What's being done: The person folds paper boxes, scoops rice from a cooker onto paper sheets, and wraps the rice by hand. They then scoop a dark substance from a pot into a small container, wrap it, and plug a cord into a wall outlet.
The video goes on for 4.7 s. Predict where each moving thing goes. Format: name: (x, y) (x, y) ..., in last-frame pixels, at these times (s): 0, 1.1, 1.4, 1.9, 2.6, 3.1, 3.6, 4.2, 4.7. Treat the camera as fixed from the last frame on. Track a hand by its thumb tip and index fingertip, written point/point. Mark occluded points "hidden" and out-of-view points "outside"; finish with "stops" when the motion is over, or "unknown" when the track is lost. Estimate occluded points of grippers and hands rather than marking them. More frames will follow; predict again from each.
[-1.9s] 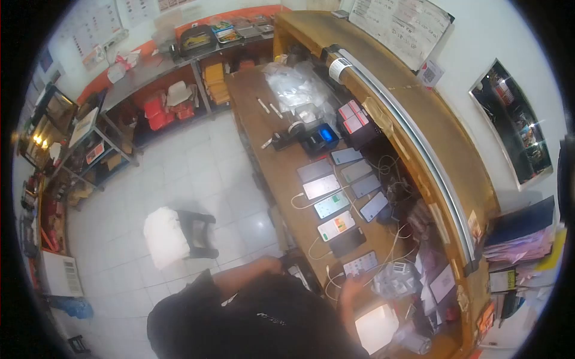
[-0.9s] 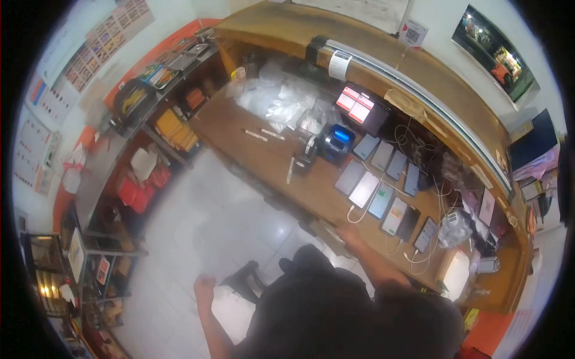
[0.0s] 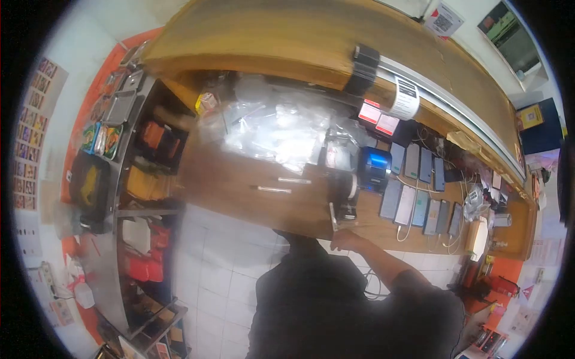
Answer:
left hand: (262, 325)/(262, 328) outside outside outside unknown
right hand: (330, 245)/(334, 248) (146, 300)/(148, 298) (155, 353)/(153, 347) outside outside outside outside outside outside

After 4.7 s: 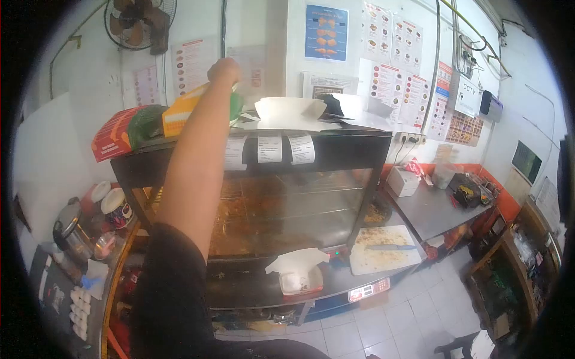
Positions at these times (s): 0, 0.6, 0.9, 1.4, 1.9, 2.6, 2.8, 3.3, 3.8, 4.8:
yellow and green paper food box: (202, 108) (437, 242) (384, 278) (362, 285) (359, 282) (355, 290) (350, 292) (313, 304) (303, 317) (269, 305)
yellow and green paper food box: hidden (380, 235) (336, 286) (314, 298) (314, 299) (319, 302) (318, 302) (388, 263) (370, 254) (370, 254)
left hand: (235, 74)/(230, 72) (382, 283)/(389, 273) (354, 328)/(362, 322) (342, 333)/(347, 327) (342, 334)/(348, 326) (342, 328)/(339, 328) (340, 316)/(337, 315) (295, 311)/(291, 308) (289, 321)/(294, 322) (281, 330)/(287, 325)
right hand: (372, 357)/(371, 355) (381, 307)/(384, 294) (362, 325)/(354, 312) (349, 336)/(340, 320) (344, 338)/(340, 316) (344, 334)/(343, 315) (349, 329)/(346, 315) (396, 283)/(390, 278) (326, 310)/(323, 302) (303, 318)/(305, 304)

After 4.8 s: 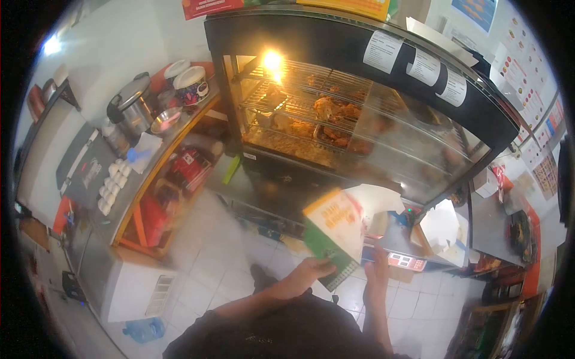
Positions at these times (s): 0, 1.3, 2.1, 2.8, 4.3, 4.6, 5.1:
yellow and green paper food box: (335, 235) (349, 254) (347, 247) (286, 184) (282, 176) stops
yellow and green paper food box: (438, 229) (438, 229) (438, 229) (440, 229) (345, 194) (300, 178) (240, 179)
left hand: (333, 269)/(340, 265) (340, 240)/(348, 236) (343, 256)/(346, 243) (270, 195)/(262, 188) (290, 298)/(293, 292) (232, 260)/(231, 256) (194, 218)/(193, 219)
right hand: (363, 266)/(372, 250) (337, 287)/(355, 278) (349, 262)/(358, 256) (437, 245)/(434, 257) (353, 253)/(362, 238) (330, 232)/(338, 218) (270, 225)/(278, 214)

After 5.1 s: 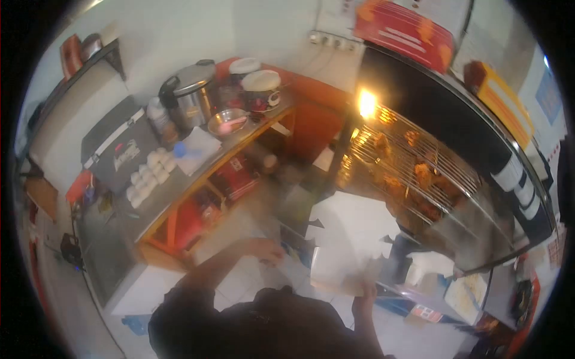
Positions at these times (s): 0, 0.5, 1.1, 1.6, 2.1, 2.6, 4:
yellow and green paper food box: (350, 242) (311, 213) (289, 252) (330, 228) (338, 263) (362, 253) (313, 218)
left hand: (279, 267)/(275, 266) (301, 249)/(303, 242) (291, 269)/(299, 269) (286, 239)/(298, 235) (322, 262)/(328, 257) (338, 230)/(346, 230) (289, 220)/(289, 216)
right hand: (359, 285)/(366, 274) (324, 265)/(326, 243) (291, 273)/(289, 265) (351, 265)/(351, 252) (350, 281)/(360, 262) (341, 282)/(356, 273) (377, 257)/(383, 256)

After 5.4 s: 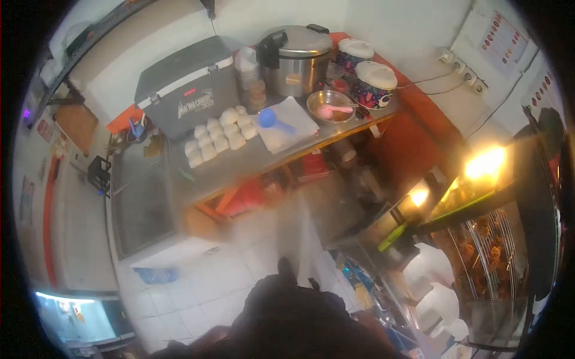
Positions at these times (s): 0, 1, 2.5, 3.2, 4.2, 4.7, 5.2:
blue plastic scoop: (270, 119) (270, 119) (350, 88) (357, 101) (166, 163) (157, 161) (165, 146)
white paper sheet: (285, 125) (285, 125) (287, 119) (262, 104) (125, 220) (121, 188) (152, 185)
steel bowl with pink rice paddle: (330, 107) (330, 107) (330, 107) (331, 107) (156, 188) (148, 174) (130, 186)
left hand: (225, 316)/(226, 321) (232, 248)/(235, 249) (273, 126)/(269, 126) (253, 112)/(250, 112) (121, 239)/(119, 246) (110, 207)/(113, 206) (141, 203)/(144, 205)
right hand: (353, 314)/(350, 316) (328, 201)/(327, 205) (349, 93)/(350, 92) (349, 113)/(351, 110) (168, 169)/(171, 168) (156, 170)/(158, 172) (156, 159)/(161, 164)

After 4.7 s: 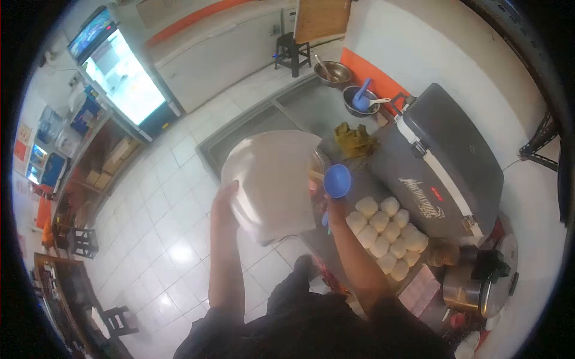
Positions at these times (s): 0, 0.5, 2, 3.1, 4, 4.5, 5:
blue plastic scoop: (337, 183) (361, 194) (377, 219) (358, 223) (358, 223) hidden hidden
white paper sheet: (271, 184) (303, 197) (301, 173) (331, 201) (331, 201) hidden hidden
steel bowl with pink rice paddle: (315, 172) (288, 157) (287, 218) hidden hidden hidden hidden
pink printed wrapping papers: (419, 289) (419, 289) (419, 289) (411, 294) outside outside outside
left hand: (234, 185)/(242, 176) (272, 193)/(273, 192) (266, 203)/(260, 199) (403, 302)/(409, 293) outside outside outside
right hand: (325, 190)/(324, 189) (339, 194)/(335, 193) (362, 226)/(359, 222) (419, 313)/(424, 311) outside outside outside

